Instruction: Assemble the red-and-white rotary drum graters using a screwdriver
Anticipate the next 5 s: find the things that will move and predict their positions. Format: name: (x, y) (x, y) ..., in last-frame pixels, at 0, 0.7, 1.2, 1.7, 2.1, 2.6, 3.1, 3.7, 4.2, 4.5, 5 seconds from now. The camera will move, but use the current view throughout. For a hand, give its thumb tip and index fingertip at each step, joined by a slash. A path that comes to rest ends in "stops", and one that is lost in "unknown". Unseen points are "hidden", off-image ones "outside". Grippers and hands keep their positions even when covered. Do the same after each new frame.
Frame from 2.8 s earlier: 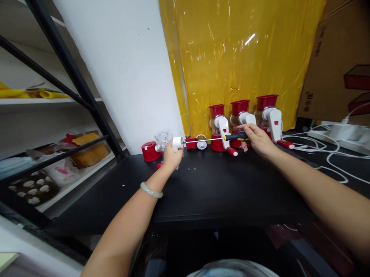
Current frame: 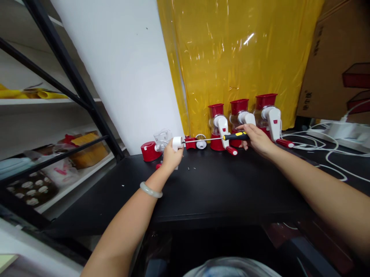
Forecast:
right hand: (242, 125)/(239, 129) (239, 131)/(239, 127) (239, 130)/(238, 129) (236, 131)/(235, 134) (239, 137)/(238, 130) (238, 128)/(236, 135) (236, 134)/(239, 130) (237, 129)/(238, 137) (233, 139)/(234, 135) (232, 135)/(235, 138) (231, 136)/(234, 135)

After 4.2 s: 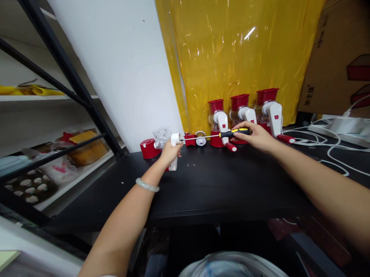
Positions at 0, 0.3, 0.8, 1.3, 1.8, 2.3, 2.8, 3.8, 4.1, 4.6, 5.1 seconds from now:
black-and-yellow screwdriver: (219, 135) (219, 136) (219, 136) (219, 135) (222, 138) (224, 141) (225, 141) (226, 143) stops
white crank handle with red grip: (174, 150) (172, 143) (172, 146) (171, 143) (174, 146) (178, 146) (176, 146) (175, 145) (177, 146) (178, 148) (175, 145)
left hand: (185, 144)/(181, 143) (181, 140)/(177, 137) (182, 143)/(179, 142) (180, 140)/(176, 139) (184, 141)/(179, 141) (187, 145)/(183, 143) (185, 143)/(181, 140) (184, 145)/(180, 141) (188, 143)/(184, 141) (188, 146)/(186, 143) (183, 144)/(179, 140)
right hand: (233, 134)/(234, 131) (232, 131)/(235, 134) (230, 131)/(234, 131) (232, 135)/(233, 132) (233, 129)/(235, 132) (234, 132)/(242, 142) (232, 132)/(237, 144) (231, 135)/(238, 149) (231, 139)/(237, 145) (230, 147)/(232, 145) (227, 151)/(231, 149)

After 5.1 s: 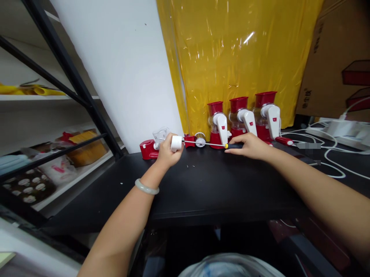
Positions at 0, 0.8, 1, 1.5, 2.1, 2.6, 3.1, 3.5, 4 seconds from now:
white crank handle with red grip: (175, 145) (177, 152) (177, 147) (175, 145) (178, 156) (178, 146) (176, 144) stops
left hand: (183, 144)/(179, 141) (188, 148)/(184, 147) (187, 146)/(184, 142) (182, 145)/(179, 142) (189, 149)/(185, 149) (186, 146)/(184, 141) (184, 145)/(180, 144) (182, 145)/(179, 141) (180, 144)/(178, 140)
right hand: (226, 152)/(230, 151) (227, 146)/(233, 142) (227, 146)/(232, 143) (225, 149)/(227, 149) (229, 149)/(230, 144) (229, 148)/(228, 147) (226, 151)/(227, 151) (224, 152)/(227, 153) (223, 155)/(228, 156)

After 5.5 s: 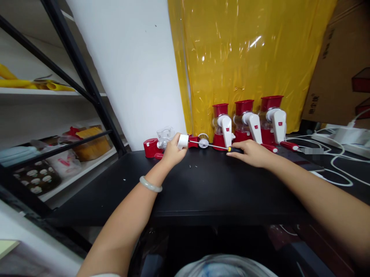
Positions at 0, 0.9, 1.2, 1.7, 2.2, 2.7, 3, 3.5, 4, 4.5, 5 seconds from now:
black-and-yellow screwdriver: (228, 149) (228, 151) (227, 151) (228, 153) (227, 154) (228, 151) (228, 151) (228, 151) (228, 151) (223, 156) (231, 164)
white crank handle with red grip: (181, 144) (179, 143) (179, 143) (179, 144) (178, 144) (177, 142) (177, 143) (182, 148) (181, 145) (178, 165) (177, 174)
left hand: (187, 146)/(185, 142) (184, 146)/(185, 139) (184, 145)/(184, 139) (185, 143)/(183, 139) (186, 143)/(183, 138) (187, 140)/(183, 138) (187, 138)/(182, 140) (190, 140)/(188, 138) (191, 140)/(187, 139) (188, 154)/(184, 150) (185, 165)/(181, 162)
right hand: (228, 155)/(233, 156) (228, 157)/(233, 159) (227, 158)/(233, 160) (227, 158)/(232, 161) (227, 159)/(230, 163) (227, 157)/(229, 161) (227, 157)/(230, 160) (227, 157)/(232, 161) (226, 156)/(233, 159) (224, 162)/(226, 159) (233, 167)/(236, 166)

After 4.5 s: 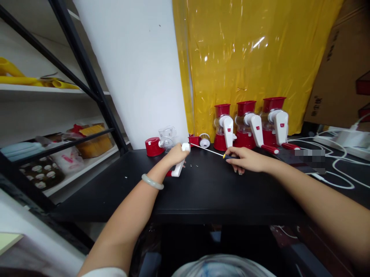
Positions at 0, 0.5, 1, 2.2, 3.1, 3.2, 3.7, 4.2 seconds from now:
black-and-yellow screwdriver: (224, 156) (232, 164) (238, 167) stops
white crank handle with red grip: (179, 164) (178, 173) stops
clear plastic grater housing: (167, 137) (167, 137) (169, 139) (205, 143) (201, 148) stops
small clear plastic cover: hidden hidden (169, 162) (169, 162) (169, 162) (169, 162) (172, 148) (182, 134)
left hand: (189, 153)/(185, 150) (186, 164)/(182, 162) (177, 140)/(172, 139) (202, 135)/(203, 134) (176, 144)/(175, 141) (175, 155)/(173, 153) (173, 143)/(173, 143) (178, 133)/(179, 131)
right hand: (225, 162)/(227, 159) (234, 168)/(237, 167) (242, 171)/(246, 171) (244, 172)/(249, 171) (240, 173)/(249, 171) (242, 173)/(250, 170) (206, 136)/(222, 135) (172, 121)/(177, 127)

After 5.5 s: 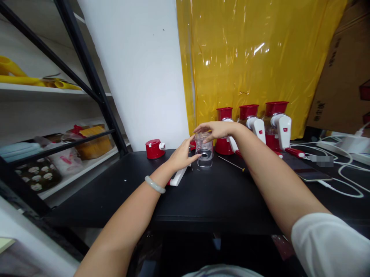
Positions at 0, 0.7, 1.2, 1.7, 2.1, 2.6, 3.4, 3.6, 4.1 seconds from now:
left hand: (201, 156)/(196, 134) (201, 156)/(198, 135) (201, 155)/(199, 136) (201, 153)/(203, 139) stops

